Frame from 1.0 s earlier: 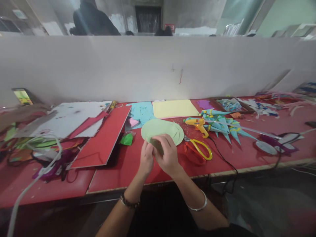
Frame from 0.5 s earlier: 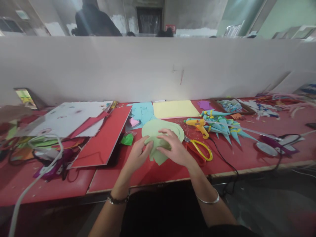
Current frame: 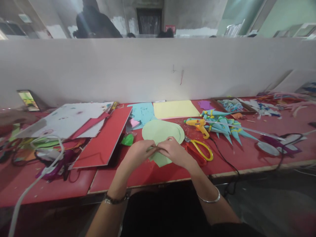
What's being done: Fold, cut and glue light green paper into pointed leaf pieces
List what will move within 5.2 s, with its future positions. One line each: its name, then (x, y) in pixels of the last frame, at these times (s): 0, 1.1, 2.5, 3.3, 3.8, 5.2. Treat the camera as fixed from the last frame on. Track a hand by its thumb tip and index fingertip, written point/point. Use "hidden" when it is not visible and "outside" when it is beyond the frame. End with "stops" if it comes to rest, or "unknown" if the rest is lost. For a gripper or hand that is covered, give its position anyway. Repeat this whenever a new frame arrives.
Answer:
light green paper offcut: (160, 157) (159, 153) (164, 162) (163, 147) (160, 136) (141, 112)
left hand: (157, 148)/(152, 154) (154, 138)/(152, 147) (161, 141)/(155, 152) (159, 138)/(160, 147) (162, 136)/(160, 143) (166, 153)/(163, 139)
right hand: (157, 150)/(158, 154) (160, 145)/(171, 152) (159, 148)/(167, 156) (167, 133)/(170, 142) (168, 131)/(166, 133) (176, 155)/(171, 147)

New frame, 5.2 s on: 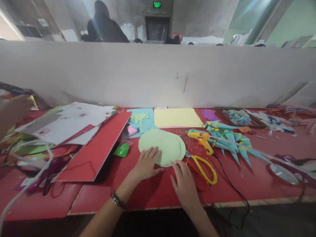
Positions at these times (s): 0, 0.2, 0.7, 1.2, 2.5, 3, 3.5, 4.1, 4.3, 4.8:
rounded light green paper stack: (162, 146) (161, 156) (155, 176) (158, 172) (159, 163) (160, 163) (158, 166) (158, 166) (161, 167) (160, 168)
left hand: (163, 169)/(162, 151) (159, 179)/(160, 160) (151, 205)/(159, 185) (146, 180)/(145, 177) (163, 179)/(162, 164) (162, 177)/(161, 163) (150, 178)/(152, 165) (134, 182)/(149, 177) (136, 183)/(148, 177) (133, 181)/(147, 176)
right hand: (175, 174)/(170, 162) (185, 171)/(177, 158) (170, 195)/(164, 198) (176, 175)/(180, 185) (176, 161)/(178, 163) (176, 159)/(178, 161) (177, 159)/(177, 161) (160, 177)/(155, 171) (143, 210)/(142, 190) (162, 197)/(161, 183)

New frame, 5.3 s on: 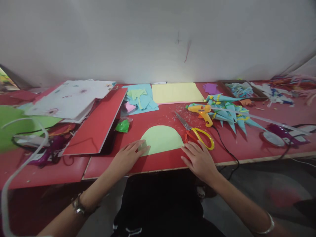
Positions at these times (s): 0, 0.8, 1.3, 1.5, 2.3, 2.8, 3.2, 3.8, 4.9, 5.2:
rounded light green paper stack: (161, 139) (158, 140) (157, 139) (159, 141) (156, 147) (157, 144) (161, 150) (165, 164) (159, 167) (156, 157)
left hand: (133, 152)/(148, 147) (131, 165)/(143, 156) (148, 155)/(151, 148) (149, 145)/(149, 146) (137, 145)/(132, 149) (138, 139)/(141, 142) (147, 140)/(150, 140) (139, 143)/(136, 150) (152, 157)/(145, 164) (141, 151)/(137, 155)
right hand: (182, 156)/(181, 147) (171, 153)/(168, 143) (171, 143)/(167, 144) (172, 136)/(169, 138) (191, 126)/(189, 130) (167, 140)/(168, 142) (164, 139)/(167, 142) (174, 151)/(182, 158) (169, 152)/(166, 156) (190, 137)/(188, 141)

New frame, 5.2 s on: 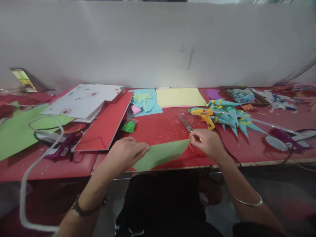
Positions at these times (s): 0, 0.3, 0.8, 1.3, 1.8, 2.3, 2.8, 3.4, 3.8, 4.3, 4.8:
rounded light green paper stack: (161, 155) (163, 156) (168, 142) (164, 133) (162, 135) (162, 137) (162, 138) (164, 141) (160, 144) (163, 148) (166, 157)
left hand: (148, 147)/(143, 151) (154, 148)/(148, 152) (134, 133)/(137, 131) (156, 142)/(154, 150) (167, 148)/(164, 150) (169, 155)/(164, 150) (170, 158)/(164, 152) (160, 147)/(163, 149) (142, 129)/(138, 114) (149, 116)/(149, 125) (157, 120)/(146, 134)
right hand: (193, 137)/(191, 141) (177, 142)/(172, 137) (183, 132)/(182, 137) (169, 142)/(172, 134) (159, 158)/(162, 147) (161, 166)/(164, 150) (162, 169)/(166, 152) (171, 144)/(171, 148) (176, 149)/(180, 156) (180, 146)/(176, 151) (180, 137)/(181, 146)

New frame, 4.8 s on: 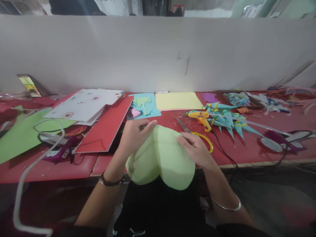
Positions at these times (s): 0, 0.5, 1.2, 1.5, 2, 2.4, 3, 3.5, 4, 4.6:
rounded light green paper stack: (163, 156) (161, 159) (163, 150) (173, 148) (177, 139) (177, 145) (180, 140) (179, 142) (178, 139) (181, 134)
light green paper semicircles with pencil line: hidden hidden hidden (142, 147) (147, 137) (146, 143) (150, 138) (147, 143) (142, 136) (142, 136)
left hand: (154, 121)/(145, 135) (157, 122)/(145, 133) (149, 125)/(141, 135) (140, 125)/(133, 136) (138, 136)/(138, 139) (131, 134)/(128, 144) (138, 134)/(137, 142) (133, 132)/(130, 142) (128, 133)/(129, 141) (134, 138)/(135, 138)
right hand: (176, 137)/(178, 147) (174, 138)/(178, 149) (179, 135)/(183, 146) (181, 133)/(186, 143) (188, 132)/(193, 141) (189, 131)/(192, 140) (191, 131)/(192, 139) (191, 130)/(194, 139) (183, 141)/(181, 138) (190, 134)/(188, 136)

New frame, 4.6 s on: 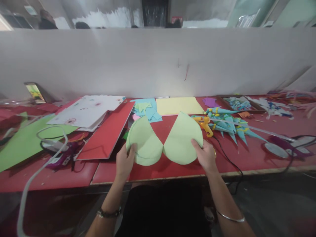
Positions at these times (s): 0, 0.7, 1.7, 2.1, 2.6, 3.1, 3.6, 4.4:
rounded light green paper stack: (183, 140) (201, 138) (161, 123) (155, 124) (163, 130) stops
light green paper semicircles with pencil line: (144, 142) (153, 123) (171, 116) stops
left hand: (136, 145)/(136, 144) (149, 129)/(147, 131) (153, 121)/(154, 124) (151, 119)/(156, 124) (161, 127)/(161, 133) (163, 127)/(163, 133) (164, 128)/(164, 133) (164, 127)/(164, 127)
right hand: (192, 140)/(190, 141) (212, 142)/(207, 141) (173, 131)/(166, 116) (166, 131)/(154, 120) (166, 126)/(160, 126) (164, 128)/(162, 129) (168, 124)/(166, 127) (168, 125)/(167, 129)

